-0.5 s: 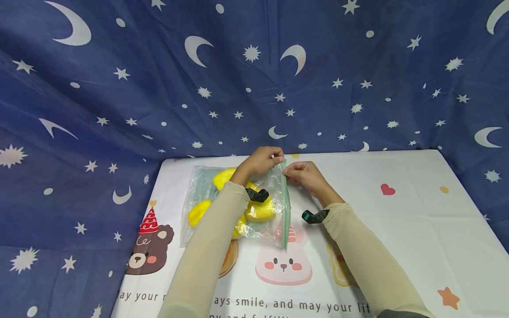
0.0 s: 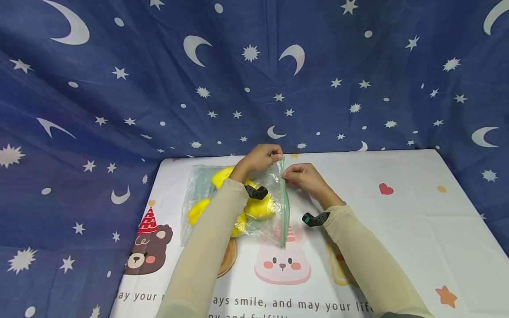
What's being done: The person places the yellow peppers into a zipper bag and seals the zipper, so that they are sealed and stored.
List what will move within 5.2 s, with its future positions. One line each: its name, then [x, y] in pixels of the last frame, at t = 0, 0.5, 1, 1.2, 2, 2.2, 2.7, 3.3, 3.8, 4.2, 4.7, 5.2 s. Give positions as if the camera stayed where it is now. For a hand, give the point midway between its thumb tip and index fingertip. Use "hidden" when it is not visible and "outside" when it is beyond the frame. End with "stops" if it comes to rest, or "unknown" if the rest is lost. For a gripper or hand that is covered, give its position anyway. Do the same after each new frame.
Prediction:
right hand: [281, 176] [282, 183] [280, 192] [280, 193] [281, 193] [281, 197] [281, 205] [282, 215] [284, 227] [286, 237] [281, 232] [283, 204]

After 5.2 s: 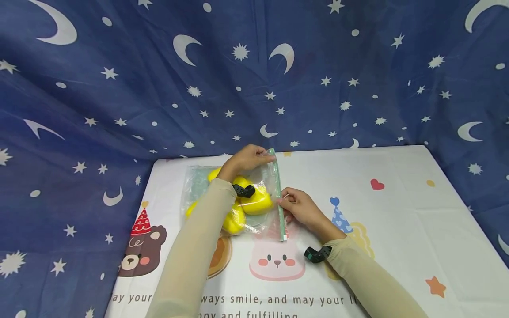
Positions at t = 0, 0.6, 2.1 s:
clear zipper bag of yellow peppers: [234, 200] [255, 205] hidden
left hand: [269, 161] [252, 174] unknown
right hand: [277, 202] [299, 206] unknown

